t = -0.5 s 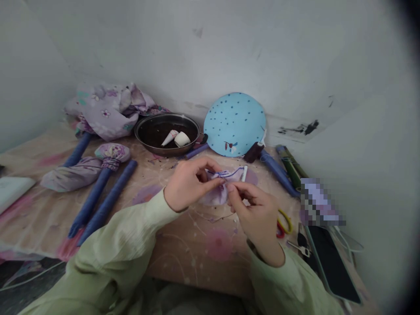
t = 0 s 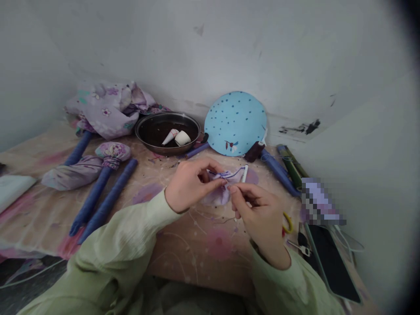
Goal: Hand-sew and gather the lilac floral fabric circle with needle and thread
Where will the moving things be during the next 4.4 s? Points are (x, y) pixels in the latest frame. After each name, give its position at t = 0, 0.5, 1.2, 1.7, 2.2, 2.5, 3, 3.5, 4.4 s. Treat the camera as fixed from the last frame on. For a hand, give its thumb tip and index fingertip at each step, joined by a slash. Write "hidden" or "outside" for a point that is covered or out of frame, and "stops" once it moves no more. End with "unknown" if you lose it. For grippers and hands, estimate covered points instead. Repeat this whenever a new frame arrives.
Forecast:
small lilac floral fabric circle: (222, 184) (224, 182) (226, 182) (227, 181) (230, 179) (231, 179) stops
left hand: (225, 181)/(222, 175) (226, 182)/(223, 177) (222, 180)/(225, 178) (223, 180)/(222, 178) (226, 178)/(226, 180) (225, 179)/(228, 180) (222, 181)/(230, 180) (223, 182)/(231, 181) (226, 179)/(222, 183)

